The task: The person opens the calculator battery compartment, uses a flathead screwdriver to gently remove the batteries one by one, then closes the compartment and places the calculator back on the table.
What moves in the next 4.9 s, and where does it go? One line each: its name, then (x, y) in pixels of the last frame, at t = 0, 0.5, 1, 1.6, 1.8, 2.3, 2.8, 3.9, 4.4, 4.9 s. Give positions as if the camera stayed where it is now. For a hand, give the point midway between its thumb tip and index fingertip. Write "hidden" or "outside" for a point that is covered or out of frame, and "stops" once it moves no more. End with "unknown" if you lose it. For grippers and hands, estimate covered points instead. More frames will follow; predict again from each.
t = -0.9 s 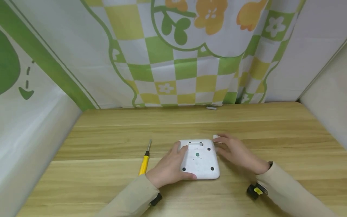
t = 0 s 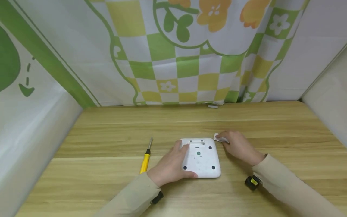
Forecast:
white battery cover: (220, 138) (211, 137) (197, 144) (195, 144) stops
right hand: (214, 139) (205, 139) (196, 144) (191, 146) (191, 146) (191, 145) (191, 145) (192, 150) (192, 149) (193, 146)

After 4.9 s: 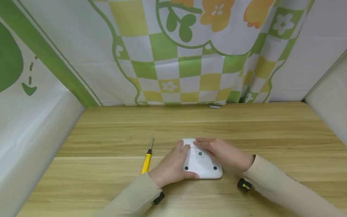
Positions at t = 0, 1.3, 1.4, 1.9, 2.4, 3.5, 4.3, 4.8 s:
left hand: (189, 159) (189, 158) (189, 158) (189, 159) (189, 159) (187, 156) (180, 155) (182, 153)
right hand: (195, 147) (199, 147) (200, 147) (200, 146) (199, 148) (199, 151) (200, 154) (199, 155)

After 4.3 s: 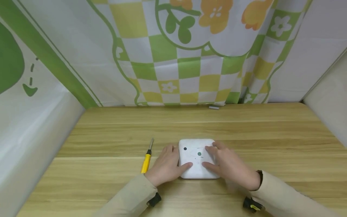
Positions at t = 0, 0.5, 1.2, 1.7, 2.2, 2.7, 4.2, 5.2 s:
white calculator: (199, 159) (199, 159) (201, 155) (202, 154) (202, 152) (202, 151) (201, 155) (200, 154)
left hand: (180, 155) (181, 153) (176, 146) (186, 150) (190, 149) (195, 146) (193, 150) (182, 151)
right hand: (200, 154) (198, 155) (198, 150) (199, 145) (200, 143) (198, 141) (204, 140) (209, 142)

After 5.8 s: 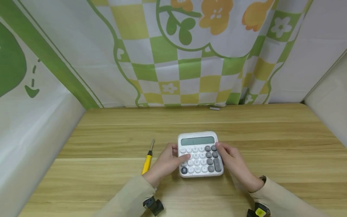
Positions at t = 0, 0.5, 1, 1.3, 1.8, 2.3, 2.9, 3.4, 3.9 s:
right hand: (209, 144) (208, 143) (207, 145) (207, 147) (207, 148) stops

